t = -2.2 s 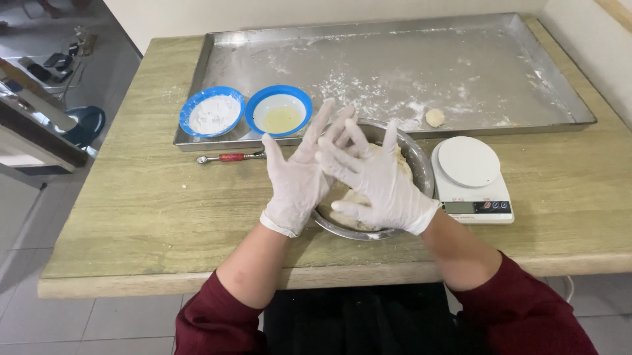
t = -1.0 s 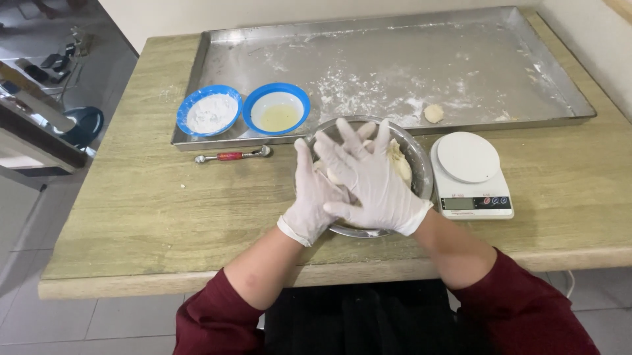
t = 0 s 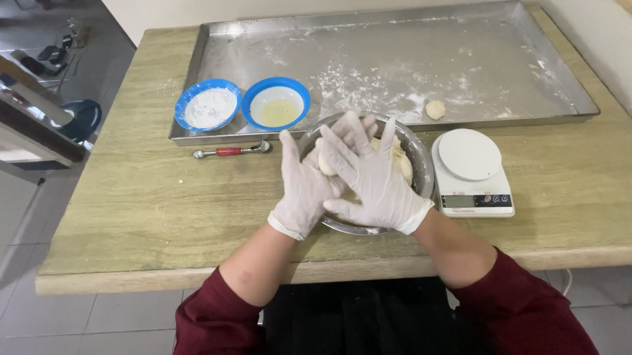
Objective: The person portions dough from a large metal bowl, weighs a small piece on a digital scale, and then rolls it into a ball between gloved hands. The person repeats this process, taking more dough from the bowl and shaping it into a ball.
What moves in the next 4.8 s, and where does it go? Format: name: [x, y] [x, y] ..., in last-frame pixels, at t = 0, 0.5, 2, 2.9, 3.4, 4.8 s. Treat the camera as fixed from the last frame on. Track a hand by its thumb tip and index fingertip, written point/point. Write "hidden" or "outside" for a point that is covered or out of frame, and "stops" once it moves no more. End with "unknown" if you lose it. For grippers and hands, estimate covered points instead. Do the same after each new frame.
left hand: [263, 131]/[342, 104] [277, 127]/[354, 115] [261, 132]/[346, 108] [252, 128]/[330, 98] [254, 127]/[336, 100] [280, 121]/[357, 108]
right hand: [323, 206]/[315, 144] [322, 214]/[309, 151] [322, 214]/[310, 151] [325, 216]/[312, 157] [328, 211]/[315, 150] [325, 209]/[318, 149]

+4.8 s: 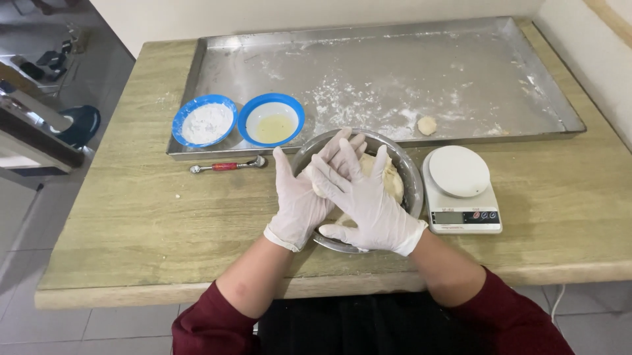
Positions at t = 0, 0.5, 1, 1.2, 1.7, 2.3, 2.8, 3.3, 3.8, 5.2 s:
small dough ball: [321, 185] [333, 171] [329, 176] [328, 177] [327, 178] [324, 180] hidden hidden hidden [318, 181]
left hand: [273, 144]/[347, 131] [279, 133]/[354, 126] [282, 140]/[353, 129] [265, 137]/[340, 120] [266, 135]/[339, 120] [267, 139]/[342, 123] [262, 141]/[335, 123] [271, 142]/[346, 125] stops
right hand: [317, 229]/[309, 171] [324, 215]/[322, 154] [325, 219]/[319, 159] [321, 240]/[307, 176] [317, 233]/[304, 178] [326, 229]/[313, 174] [322, 231]/[312, 175] [321, 235]/[307, 178] [320, 236]/[310, 178] [319, 228]/[313, 172]

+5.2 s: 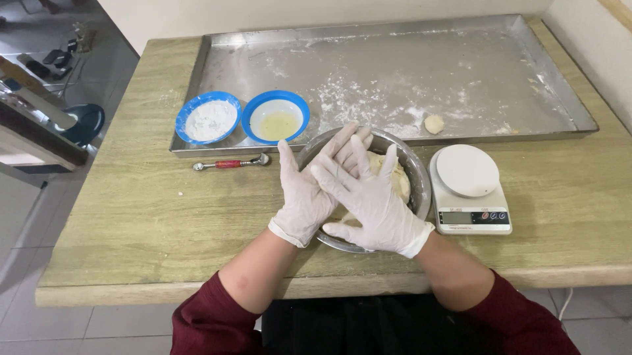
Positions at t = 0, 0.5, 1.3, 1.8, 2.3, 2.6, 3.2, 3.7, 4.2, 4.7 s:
small dough ball: [323, 178] [327, 178] [334, 177] [333, 180] [336, 181] [337, 182] hidden hidden [340, 182] [334, 176]
left hand: [277, 137]/[354, 124] [295, 144]/[367, 132] [285, 138]/[358, 128] [283, 138]/[357, 127] [279, 138]/[358, 123] [294, 140]/[367, 131] [296, 140]/[369, 128] [288, 138]/[366, 127] [293, 140]/[370, 129] [281, 143]/[363, 126]
right hand: [322, 227]/[317, 169] [320, 235]/[309, 177] [331, 218]/[325, 164] [327, 223]/[323, 165] [323, 238]/[313, 177] [332, 219]/[324, 167] [320, 235]/[310, 176] [340, 197]/[325, 163] [335, 189]/[331, 158] [331, 212]/[321, 158]

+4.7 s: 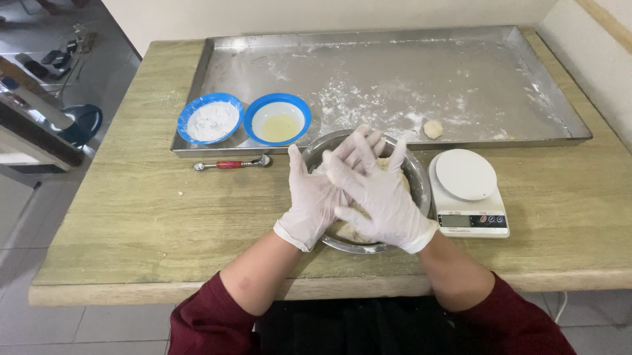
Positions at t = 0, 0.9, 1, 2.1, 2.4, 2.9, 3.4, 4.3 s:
small dough ball: [337, 177] [335, 178] [351, 167] [342, 181] [337, 175] [334, 177] [333, 181] [328, 179]
left hand: [284, 142]/[365, 128] [295, 143]/[366, 127] [289, 137]/[368, 131] [294, 137]/[366, 132] [281, 144]/[353, 126] [279, 142]/[352, 125] [276, 142]/[351, 124] [268, 140]/[342, 121]
right hand: [333, 212]/[324, 158] [331, 226]/[317, 174] [345, 204]/[338, 152] [341, 200]/[347, 142] [345, 202]/[347, 146] [338, 209]/[330, 166] [340, 209]/[333, 162] [332, 221]/[322, 174]

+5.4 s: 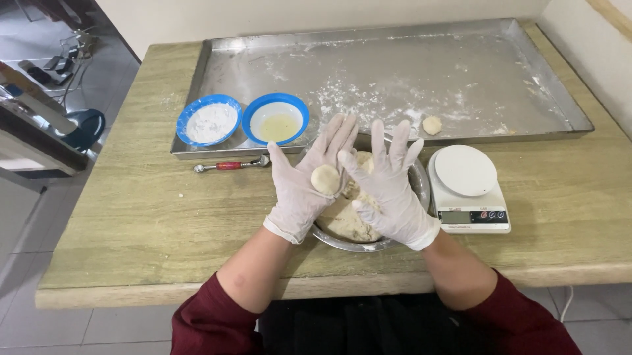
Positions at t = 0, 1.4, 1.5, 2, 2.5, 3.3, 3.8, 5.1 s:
small dough ball: [326, 179] [330, 184] [327, 184] [325, 182] [319, 177] [326, 182] [327, 184] [354, 187]
right hand: [348, 205]/[338, 156] [331, 218]/[319, 178] [333, 217]/[323, 176] [333, 214]/[325, 169] [331, 216]/[325, 165] [344, 210]/[334, 166] [334, 214]/[322, 176] [344, 203]/[349, 169]

